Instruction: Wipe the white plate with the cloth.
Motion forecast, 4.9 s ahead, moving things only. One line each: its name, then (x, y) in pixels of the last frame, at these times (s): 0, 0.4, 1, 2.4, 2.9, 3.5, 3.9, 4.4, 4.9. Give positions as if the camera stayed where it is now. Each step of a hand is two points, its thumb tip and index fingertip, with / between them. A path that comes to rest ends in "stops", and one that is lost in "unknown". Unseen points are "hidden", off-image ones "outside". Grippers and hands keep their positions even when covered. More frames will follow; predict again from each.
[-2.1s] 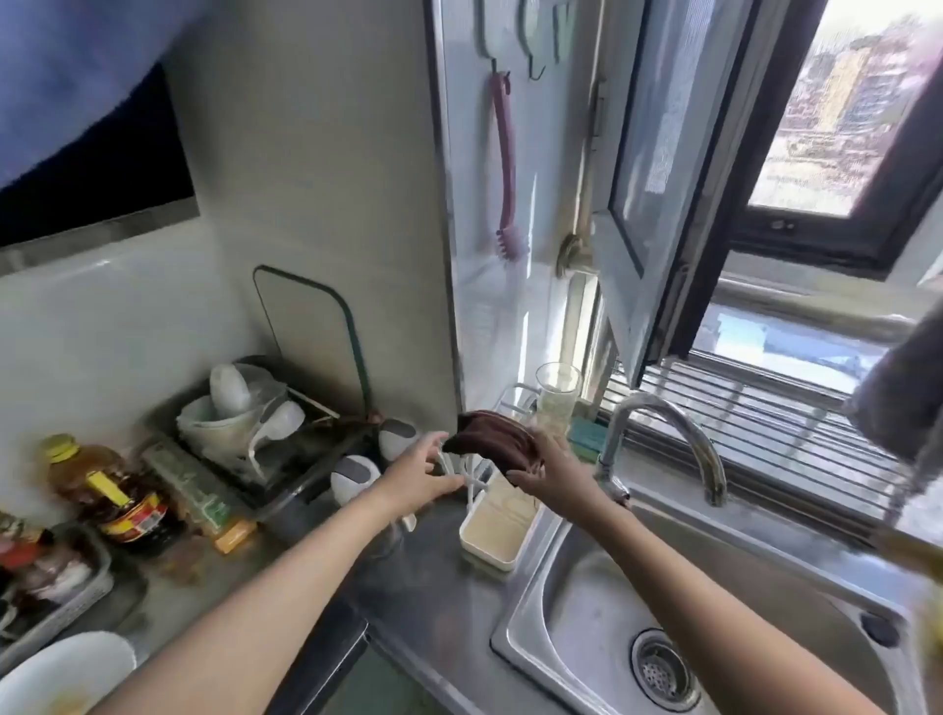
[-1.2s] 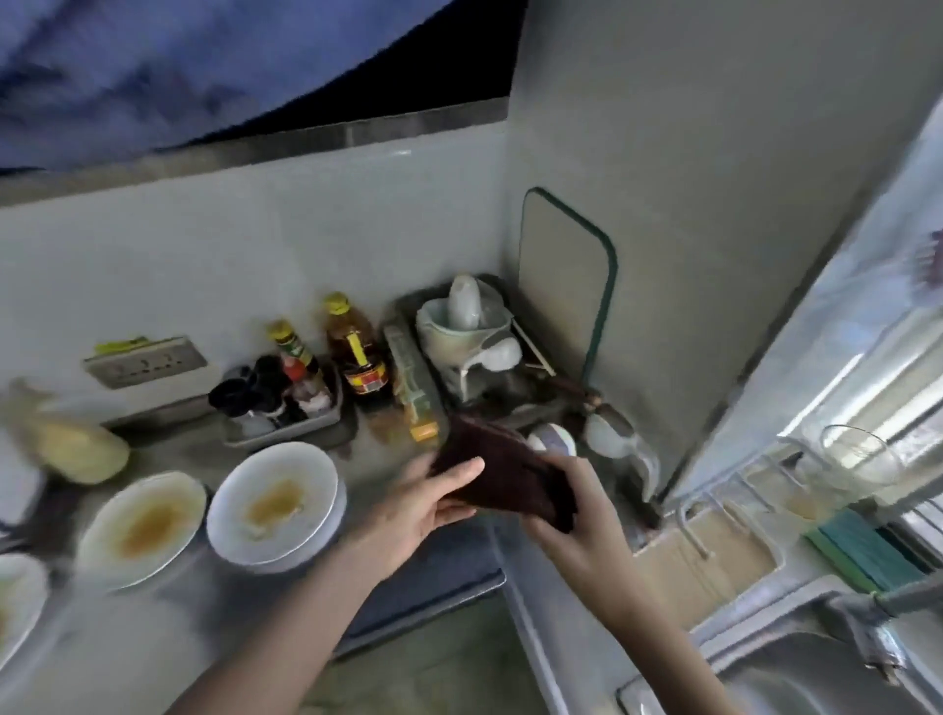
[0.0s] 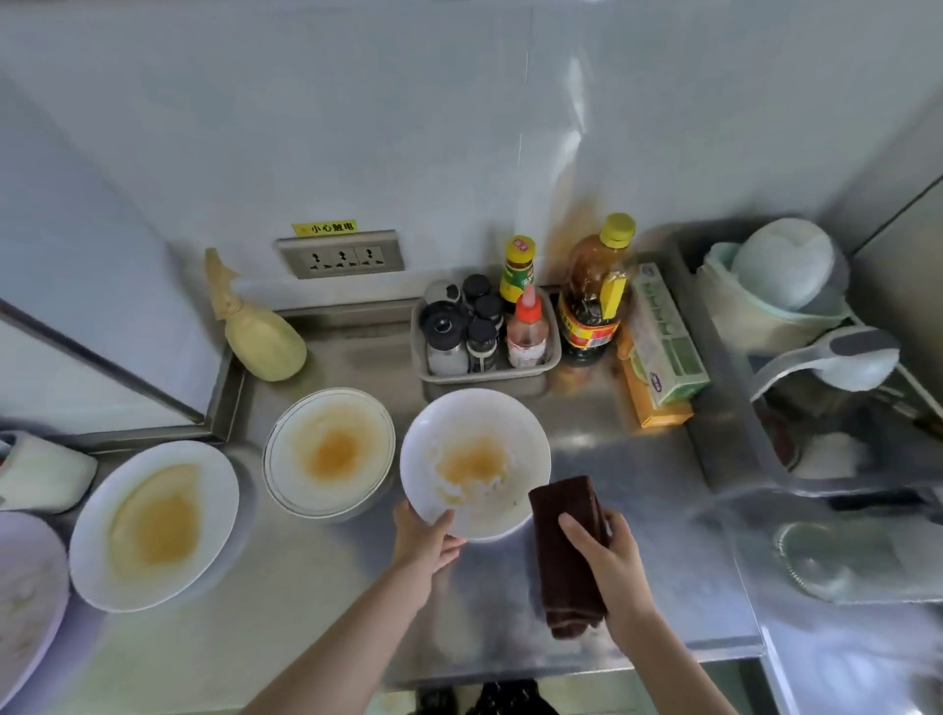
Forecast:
dark brown cloth: (567, 554) (558, 494) (410, 416) (497, 369) (474, 371) (463, 410) (401, 465) (404, 508) (500, 464)
plain white plate: (474, 463) (478, 456) (455, 370) (443, 307) (449, 291) (433, 341) (465, 384) (459, 399) (463, 380)
left hand: (450, 512)/(430, 498) (412, 466)/(408, 424) (347, 342)/(356, 296) (308, 191)/(285, 133) (311, 279)/(312, 226) (300, 286)/(314, 239) (337, 329)/(354, 281) (330, 341)/(346, 300) (368, 359)/(338, 308)
right hand: (560, 521)/(573, 519) (552, 476)/(571, 455) (391, 475)/(390, 423) (535, 387)/(498, 374) (516, 411)/(460, 372) (492, 460)/(451, 414) (382, 513)/(362, 462) (372, 559)/(370, 493) (527, 499)/(488, 474)

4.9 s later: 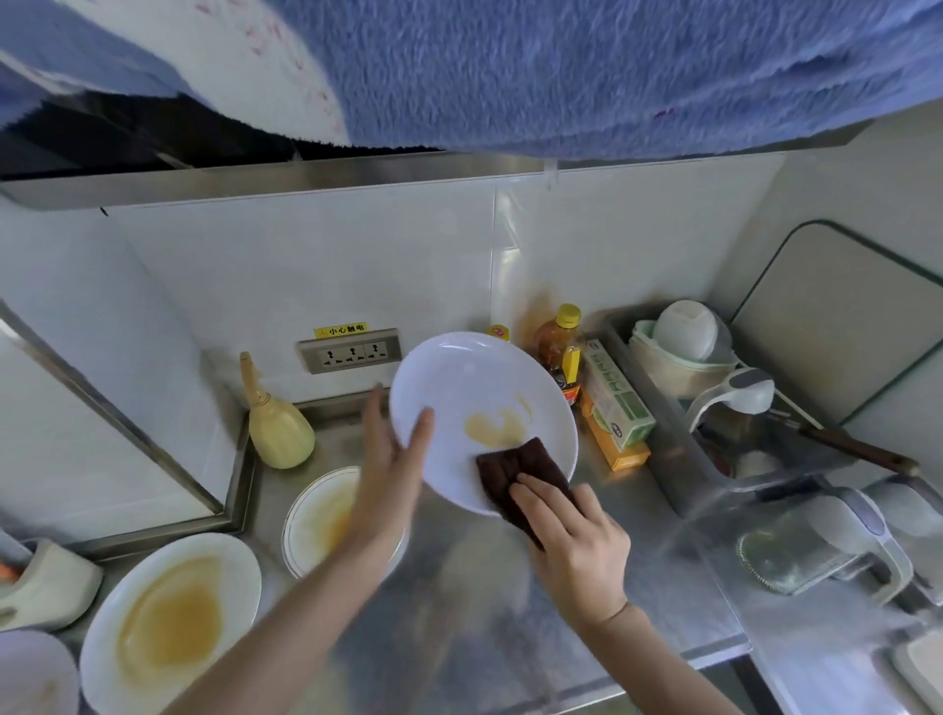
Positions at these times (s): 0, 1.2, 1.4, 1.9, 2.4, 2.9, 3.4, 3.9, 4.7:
dark brown cloth: (522, 478) (492, 457) (456, 450) (468, 441) (532, 367) (459, 444) (530, 472) (555, 525) (584, 529)
plain white plate: (482, 423) (506, 442) (510, 457) (521, 449) (486, 422) (497, 428) (474, 448) (494, 441) (510, 500)
left hand: (427, 404)/(395, 374) (428, 410)/(449, 402) (424, 413)/(450, 418) (433, 395)/(464, 405) (404, 378)/(427, 388) (416, 393)/(436, 394) (407, 391)/(424, 401) (420, 414)/(441, 418) (462, 435)/(477, 424)
right hand: (545, 502)/(514, 486) (487, 495)/(479, 438) (442, 484)/(442, 445) (446, 474)/(447, 444) (526, 405)/(527, 375) (436, 473)/(436, 454) (520, 515)/(520, 482) (585, 521)/(562, 476) (569, 494)/(585, 490)

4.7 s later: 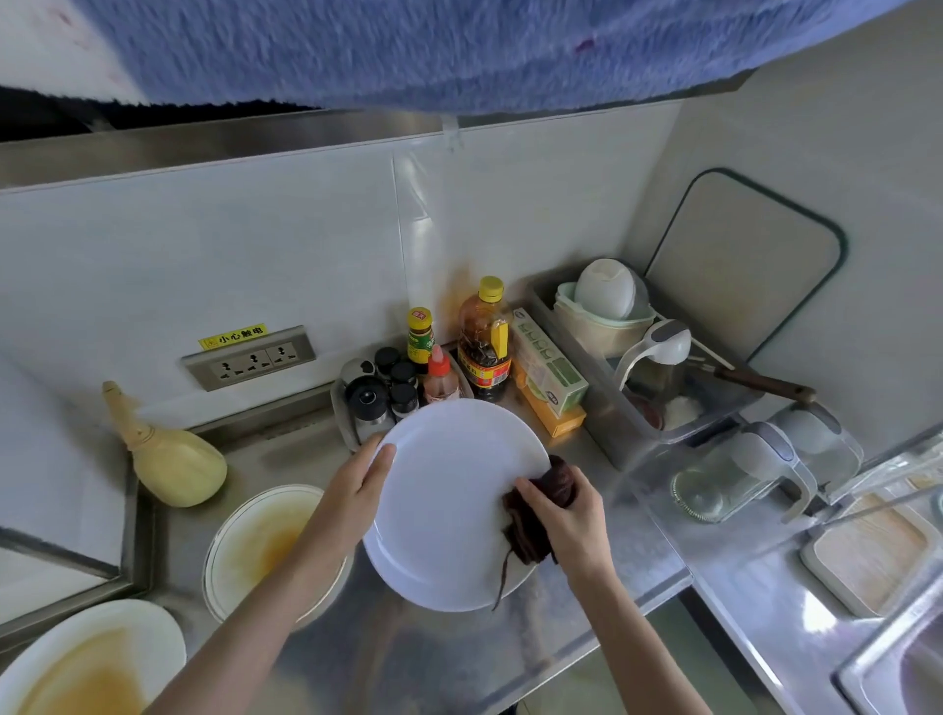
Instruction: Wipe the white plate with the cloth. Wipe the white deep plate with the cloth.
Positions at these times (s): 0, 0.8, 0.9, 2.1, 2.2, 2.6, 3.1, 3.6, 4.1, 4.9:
dark brown cloth: (536, 513) (583, 456) (587, 479) (549, 512) (537, 509) (430, 543) (375, 610) (274, 590) (345, 539) (353, 516)
plain white plate: (457, 503) (495, 597) (504, 580) (468, 499) (472, 508) stops
white deep plate with lined rim: (273, 551) (273, 551) (273, 551) (273, 551) (273, 551) (273, 551) (274, 544) (263, 546) (261, 547) (288, 513)
left hand: (395, 442)/(409, 426) (449, 555)/(465, 524) (447, 557)/(459, 523) (414, 522)/(396, 516) (403, 523)/(380, 522) (267, 613)/(271, 643) (247, 598)/(232, 586) (189, 565)/(203, 552) (173, 547)/(185, 555) (208, 516)/(215, 509)
right hand: (517, 480)/(532, 472) (574, 430)/(584, 436) (573, 455)/(583, 460) (531, 494)/(546, 491) (521, 491)/(535, 487) (427, 497)/(419, 508) (382, 590)/(371, 588) (260, 609)/(275, 543) (356, 608)/(330, 549) (319, 527)/(387, 494)

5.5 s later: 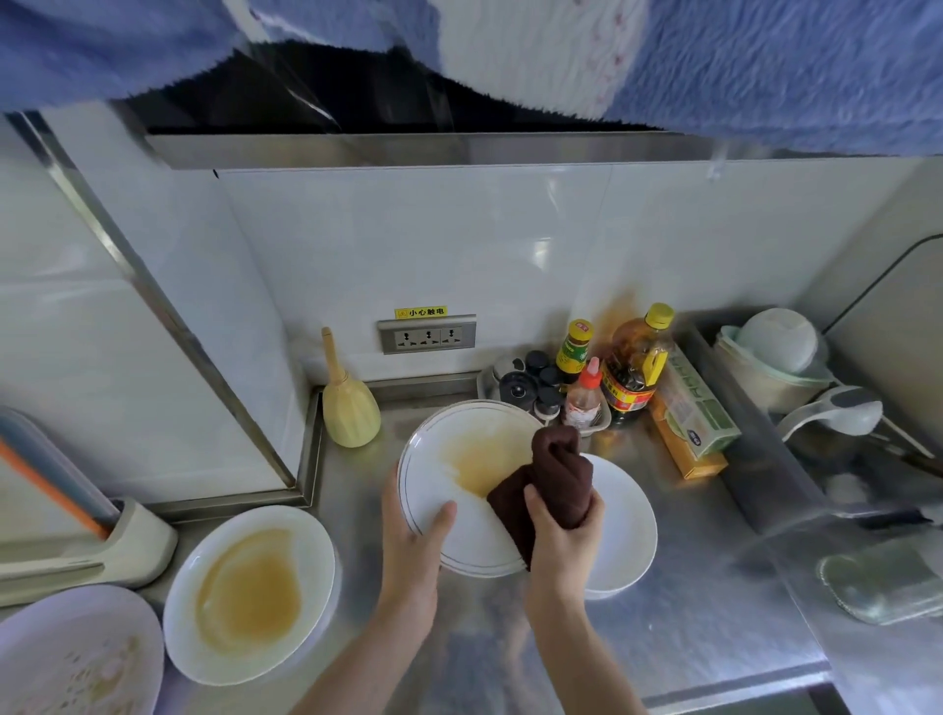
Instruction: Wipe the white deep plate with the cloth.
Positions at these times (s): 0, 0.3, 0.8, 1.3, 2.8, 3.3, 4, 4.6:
dark brown cloth: (545, 486) (549, 476) (548, 516) (557, 460) (534, 499) (541, 484) (501, 542) (610, 538)
white deep plate with lined rim: (477, 486) (488, 509) (497, 511) (504, 492) (463, 493) (474, 506) (447, 506) (541, 528)
left hand: (466, 498)/(421, 450) (455, 496)/(436, 439) (466, 503)/(451, 452) (468, 482)/(454, 434) (404, 478)/(399, 446) (422, 438)/(420, 442) (386, 489)/(409, 490) (492, 523)/(497, 512)
right hand: (525, 489)/(566, 468) (532, 476)/(589, 429) (536, 554)/(542, 517) (556, 481)/(565, 450) (527, 499)/(547, 490) (533, 491)/(538, 456) (492, 536)/(514, 524) (602, 542)/(614, 525)

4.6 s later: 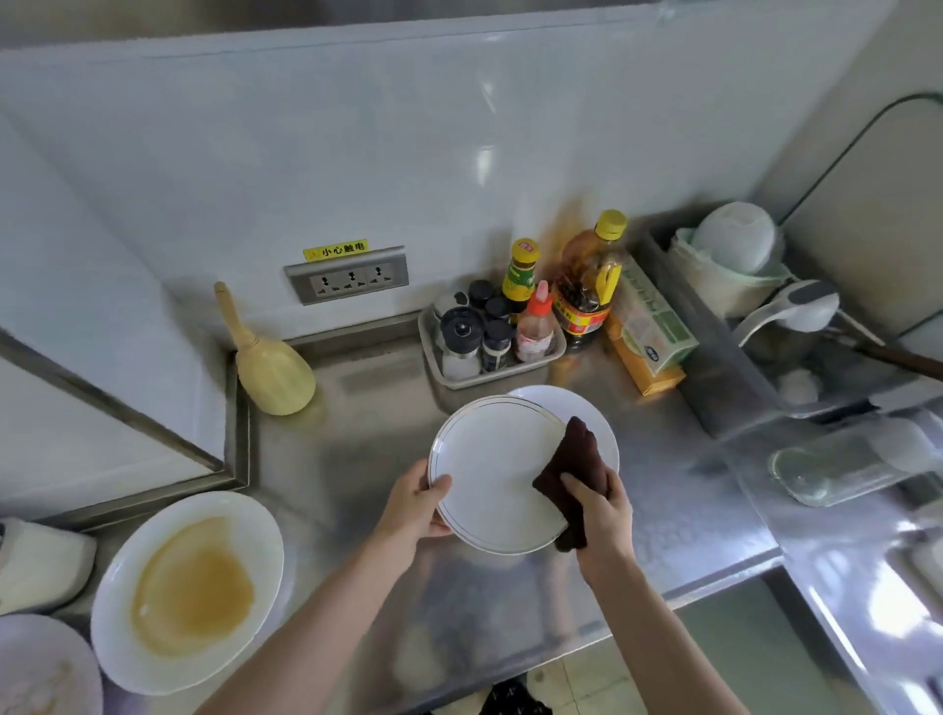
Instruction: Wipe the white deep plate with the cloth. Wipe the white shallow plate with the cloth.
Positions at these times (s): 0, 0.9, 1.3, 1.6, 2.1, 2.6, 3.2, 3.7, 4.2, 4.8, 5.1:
dark brown cloth: (572, 475) (603, 476) (629, 486) (623, 471) (457, 477) (261, 626) (253, 624) (229, 619) (252, 577) (306, 527) (229, 577)
white deep plate with lined rim: (501, 473) (548, 449) stops
white shallow plate: (187, 591) (187, 591) (187, 591) (187, 591) (187, 591) (187, 591) (209, 580) (217, 585) (226, 546) (239, 497) (248, 462)
left hand: (448, 478)/(452, 465) (503, 452)/(488, 444) (497, 451)/(486, 444) (503, 452)/(480, 442) (438, 459)/(426, 446) (212, 617)/(199, 619) (193, 651)/(183, 654) (121, 660)/(123, 648) (48, 573)/(90, 572) (48, 490)/(88, 490) (55, 462)/(93, 472)
right hand: (564, 480)/(576, 460) (602, 483)/(622, 486) (627, 491)/(640, 488) (620, 475)/(634, 466) (455, 496)/(449, 452) (266, 617)/(256, 574) (253, 618)/(258, 583) (229, 604)/(232, 567) (271, 577)/(263, 515) (322, 580)/(264, 536) (193, 657)/(159, 585)

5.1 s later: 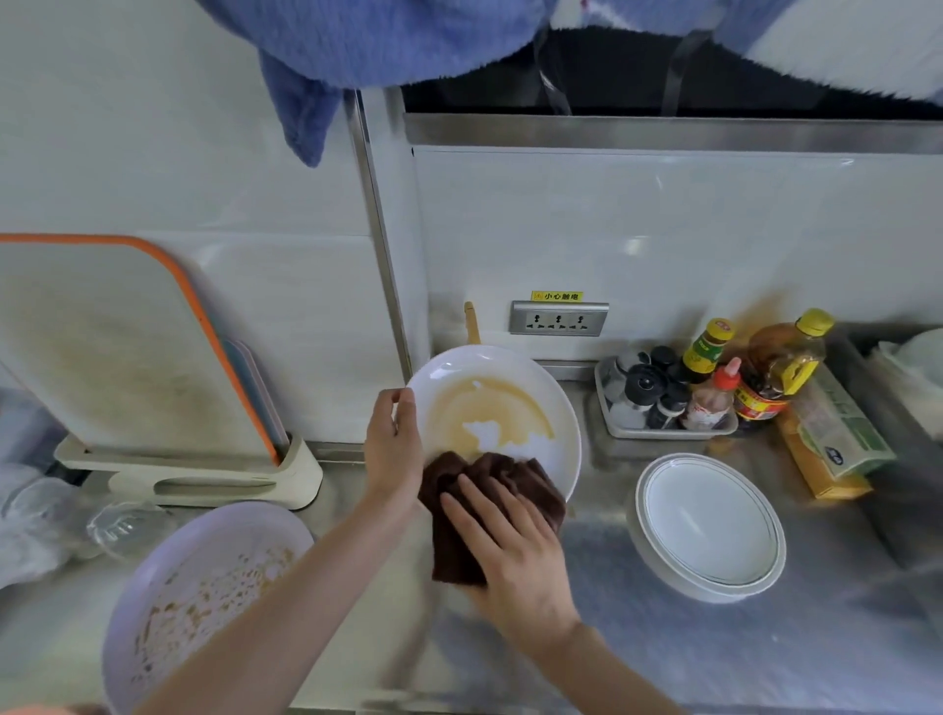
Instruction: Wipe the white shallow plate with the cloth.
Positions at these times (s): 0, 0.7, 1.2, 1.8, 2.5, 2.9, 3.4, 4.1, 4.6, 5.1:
dark brown cloth: (483, 509) (532, 472) (524, 460) (531, 453) (537, 437) (530, 452) (530, 447) (524, 474) (504, 482) (544, 472)
white shallow plate: (489, 433) (494, 418) (516, 397) (486, 409) (483, 395) (492, 399) (520, 396) (510, 406) (514, 397) (515, 412)
left hand: (403, 389)/(417, 404) (439, 328)/(450, 353) (435, 359)/(459, 352) (427, 343)/(453, 343) (411, 338)/(425, 320) (430, 331)/(451, 316) (473, 380)/(454, 350) (439, 359)/(454, 342) (447, 356)/(464, 340) (478, 397)/(430, 361)
right hand: (446, 559)/(443, 495) (534, 485)/(502, 473) (533, 468)/(494, 457) (542, 473)/(509, 450) (535, 471)/(523, 429) (515, 497)/(504, 442) (533, 455)/(505, 432) (526, 494)/(499, 465) (490, 500)/(478, 461) (547, 476)/(522, 465)

